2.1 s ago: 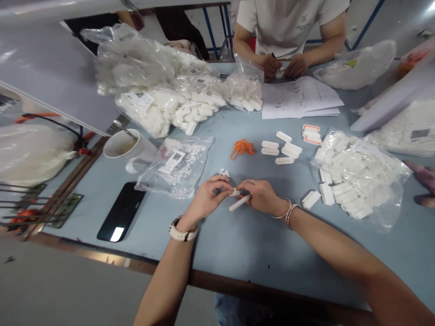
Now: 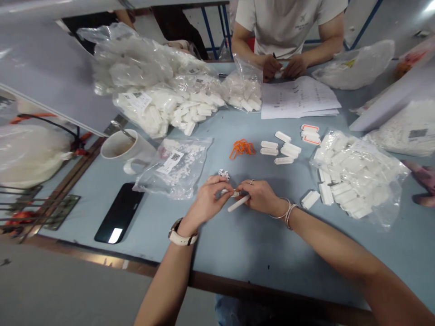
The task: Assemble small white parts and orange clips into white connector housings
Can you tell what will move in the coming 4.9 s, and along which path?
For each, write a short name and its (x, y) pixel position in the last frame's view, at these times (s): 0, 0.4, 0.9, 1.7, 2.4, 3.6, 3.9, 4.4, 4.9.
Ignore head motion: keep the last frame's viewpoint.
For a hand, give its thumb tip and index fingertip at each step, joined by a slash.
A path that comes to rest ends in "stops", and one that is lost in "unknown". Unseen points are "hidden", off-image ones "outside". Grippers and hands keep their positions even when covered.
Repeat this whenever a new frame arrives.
left hand: (232, 190)/(234, 192) (233, 192)/(235, 191) (219, 181)/(221, 182) (232, 190)/(233, 191) (235, 191)/(235, 191) (217, 179)/(221, 180) (214, 178)/(219, 181) (235, 188)/(238, 188) (238, 189)/(237, 187)
right hand: (238, 196)/(237, 192) (240, 196)/(237, 194) (238, 196)/(237, 193) (239, 196)/(237, 192) (238, 195)/(237, 191) (246, 190)/(240, 190) stops

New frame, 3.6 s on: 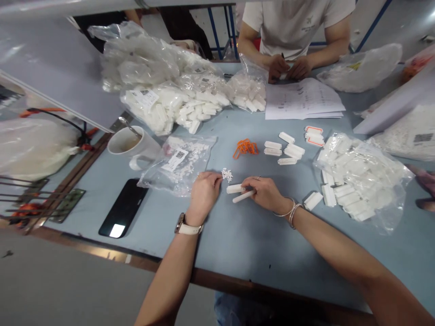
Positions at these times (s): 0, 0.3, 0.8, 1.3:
left hand: (220, 178)/(224, 179) (218, 177)/(222, 179) (238, 187)/(241, 187) (241, 188)/(240, 186)

